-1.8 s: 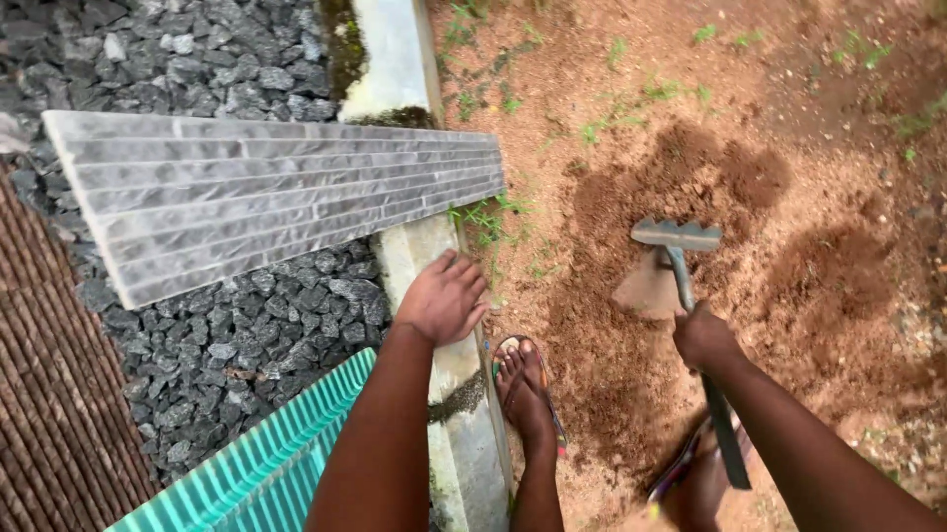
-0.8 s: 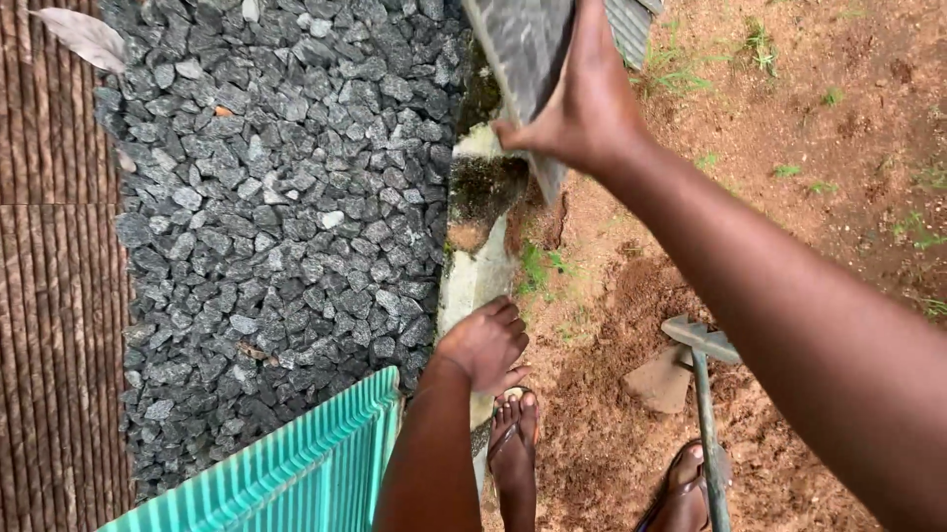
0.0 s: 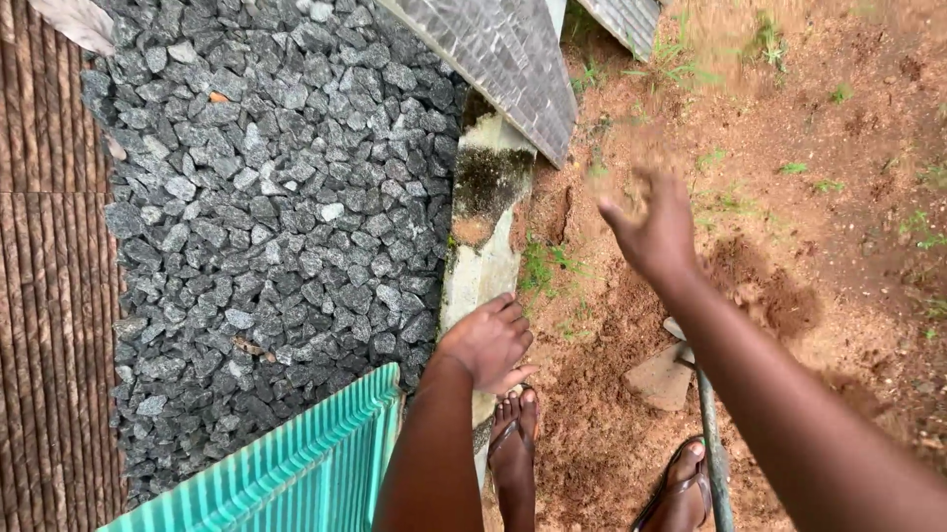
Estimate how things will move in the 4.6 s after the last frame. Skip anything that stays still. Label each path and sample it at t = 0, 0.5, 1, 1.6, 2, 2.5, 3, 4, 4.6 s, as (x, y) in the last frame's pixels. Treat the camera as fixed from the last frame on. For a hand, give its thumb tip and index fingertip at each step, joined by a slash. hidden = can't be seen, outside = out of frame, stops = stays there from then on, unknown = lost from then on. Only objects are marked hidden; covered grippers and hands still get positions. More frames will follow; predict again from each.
metal hand hoe with rake: (706, 396) (703, 384) (605, 258) (618, 234) (582, 231) (585, 239) (584, 274) (662, 344) (637, 425)
left hand: (535, 366)/(511, 331) (536, 368)/(508, 329) (534, 368)/(505, 331) (529, 356)/(496, 327) (520, 346)/(506, 338) (501, 346)/(487, 338) (496, 351)/(489, 330) (495, 344)/(488, 324) (488, 344)/(477, 329)
right hand: (600, 210)/(642, 174) (702, 390)/(681, 394) (605, 258)/(601, 262) (622, 237)/(616, 237) (596, 217)/(579, 216) (601, 211)/(597, 211) (593, 255)/(595, 271) (668, 332)/(663, 329) (640, 403)/(672, 405)

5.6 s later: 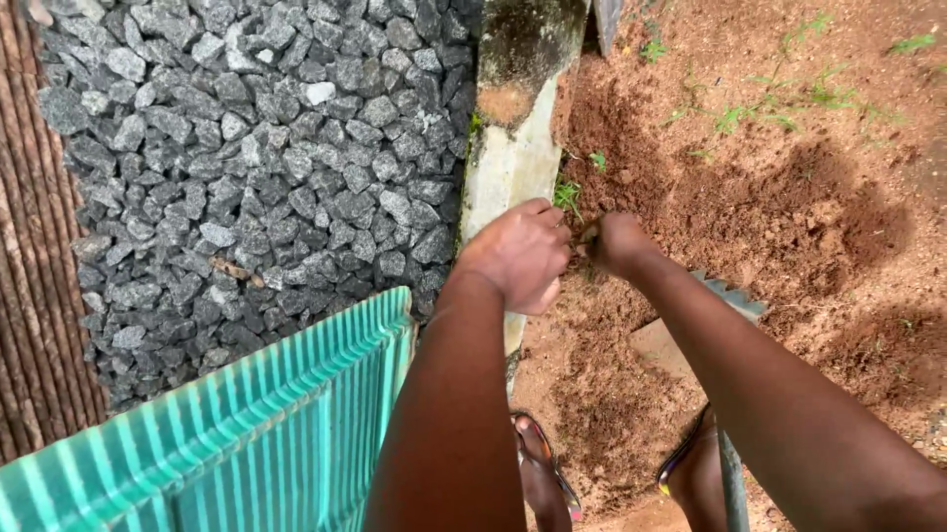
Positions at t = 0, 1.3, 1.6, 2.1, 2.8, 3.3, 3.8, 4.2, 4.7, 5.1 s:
bunch of green weeds: (577, 222) (567, 178) (573, 179) (674, 203) (620, 167) (607, 156) (679, 173) (638, 186) (570, 167) (566, 163)
right hand: (592, 247)/(588, 244) (579, 183)/(598, 190) (570, 180)/(592, 181) (676, 193)/(685, 203) (588, 166)/(603, 161) (592, 170)/(608, 161) (662, 204)/(672, 203) (623, 194)/(618, 190) (586, 179)/(574, 178) (596, 187)/(587, 188)

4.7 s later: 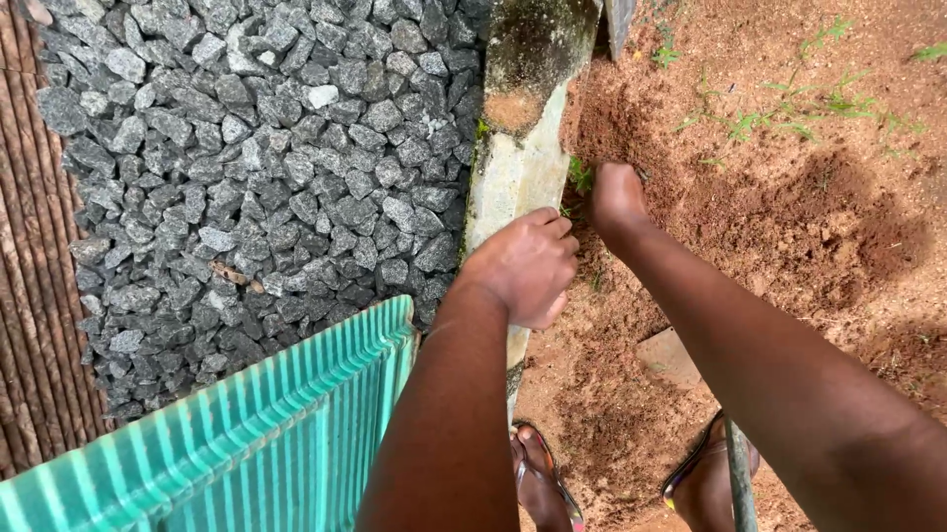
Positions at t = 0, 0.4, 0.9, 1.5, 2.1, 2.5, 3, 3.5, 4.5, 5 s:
bunch of green weeds: (582, 176) (582, 172) (667, 157) (577, 209) (692, 165) (708, 184) (626, 214) (678, 216) (672, 231) (652, 216)
left hand: (551, 296)/(543, 266) (555, 297)/(543, 269) (554, 295)/(540, 273) (549, 299)/(543, 273) (552, 297)/(539, 277) (549, 296)/(533, 281) (551, 299)/(535, 278) (547, 295)/(531, 283) (548, 294)/(534, 275) (549, 291)/(536, 267)
right hand: (598, 185)/(586, 183) (607, 193)/(599, 194) (644, 187)/(651, 177) (591, 217)/(583, 179) (684, 171)/(676, 169) (699, 192)/(696, 181) (609, 228)/(631, 216) (683, 228)/(685, 213) (707, 219)/(688, 220) (681, 227)/(660, 190)

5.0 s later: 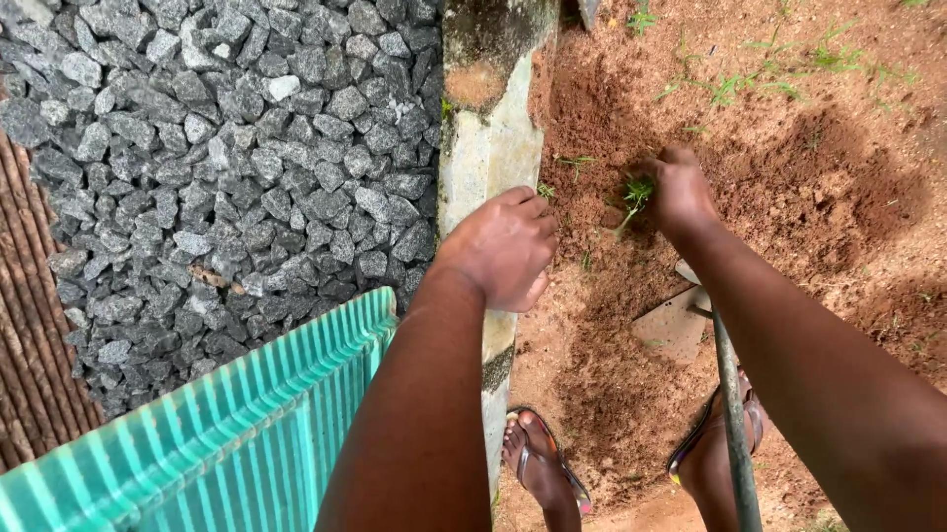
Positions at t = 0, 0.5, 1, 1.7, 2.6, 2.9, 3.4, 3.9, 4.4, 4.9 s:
bunch of green weeds: (636, 194) (648, 211) (609, 180) (634, 179) (931, 420) outside outside hidden hidden hidden
left hand: (533, 278)/(518, 254) (537, 276)/(519, 251) (531, 269)/(512, 251) (532, 267)/(510, 249) (536, 266)/(533, 241) (546, 258)/(545, 235) (537, 256)/(536, 233) (530, 266)/(518, 243) (535, 264)/(516, 248) (538, 278)/(507, 256)
right hand: (668, 202)/(644, 166) (662, 218)/(660, 204) (613, 186)/(613, 169) (616, 186)/(621, 173) (908, 411)/(918, 411) (814, 441)/(820, 434) (831, 445)/(841, 444) (614, 296)/(628, 292) (612, 244)/(598, 234) (678, 206)/(673, 207)

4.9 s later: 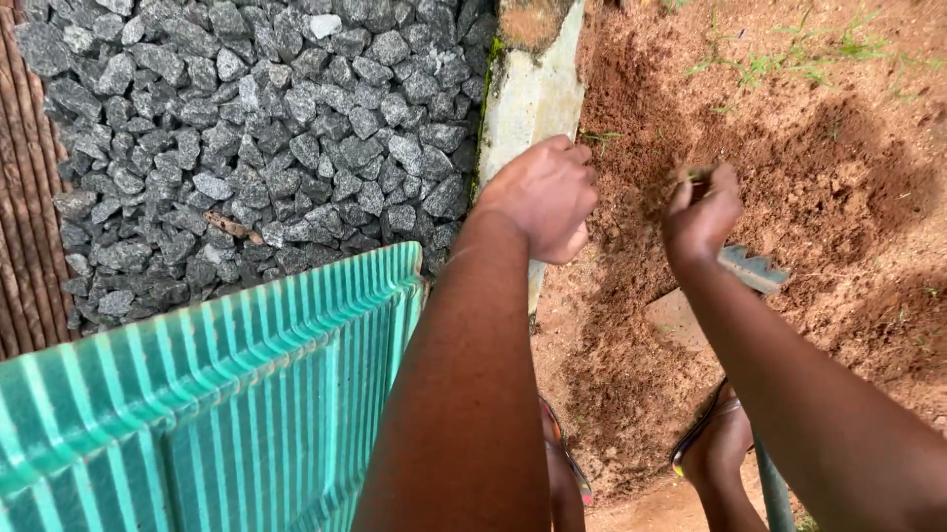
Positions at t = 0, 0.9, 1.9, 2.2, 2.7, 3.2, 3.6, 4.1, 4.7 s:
small bunch of weed sprigs: (692, 177) hidden hidden (592, 188) (616, 166) (640, 143) (661, 124) (600, 129) (631, 94)
right hand: (705, 174)/(700, 175) (592, 215)/(587, 204) (590, 205)/(581, 192) (588, 211)/(592, 196) (592, 198)/(594, 185) (582, 211)/(565, 207) (660, 136)/(659, 137) (602, 144)/(594, 144) (647, 110)/(632, 116)

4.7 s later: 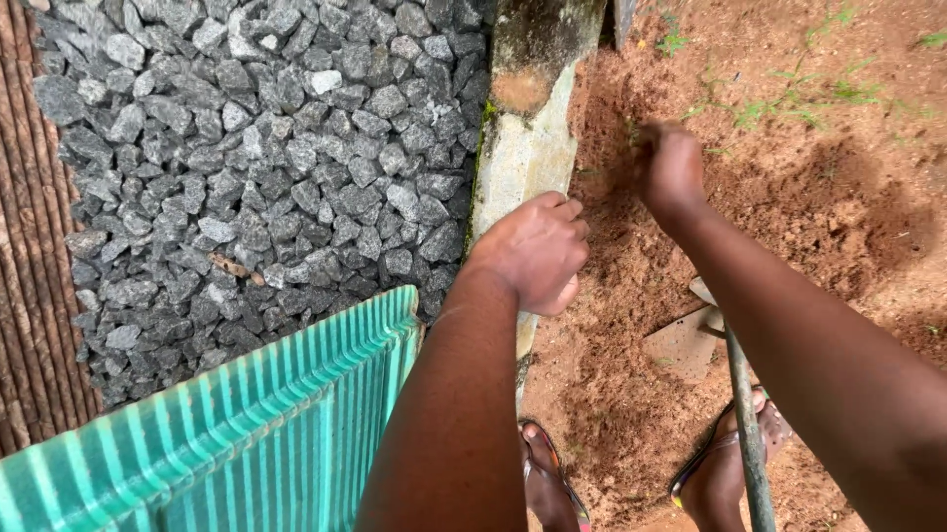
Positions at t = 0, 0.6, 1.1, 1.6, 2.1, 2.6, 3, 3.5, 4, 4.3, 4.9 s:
small bunch of weed sprigs: (636, 136) (607, 154) (584, 168) (613, 122) (589, 162) (637, 160) (677, 159) (730, 157) (886, 445) outside hidden
left hand: (566, 282)/(545, 260) (562, 284)/(542, 261) (556, 282)/(543, 265) (560, 290)/(545, 266) (563, 284)/(548, 267) (565, 291)/(551, 268) (569, 290)/(550, 269) (572, 285)/(557, 263) (552, 293)/(567, 256) (572, 325)/(579, 286) (552, 276)/(563, 222)
right hand: (651, 152)/(637, 157) (604, 154)/(589, 153) (592, 161)/(598, 160) (596, 142)/(596, 142) (585, 188)/(597, 174) (593, 174)/(589, 161) (598, 180)/(595, 164) (727, 171)/(728, 177) (869, 439)/(872, 445) (825, 473)/(834, 475) (816, 451)/(841, 446)

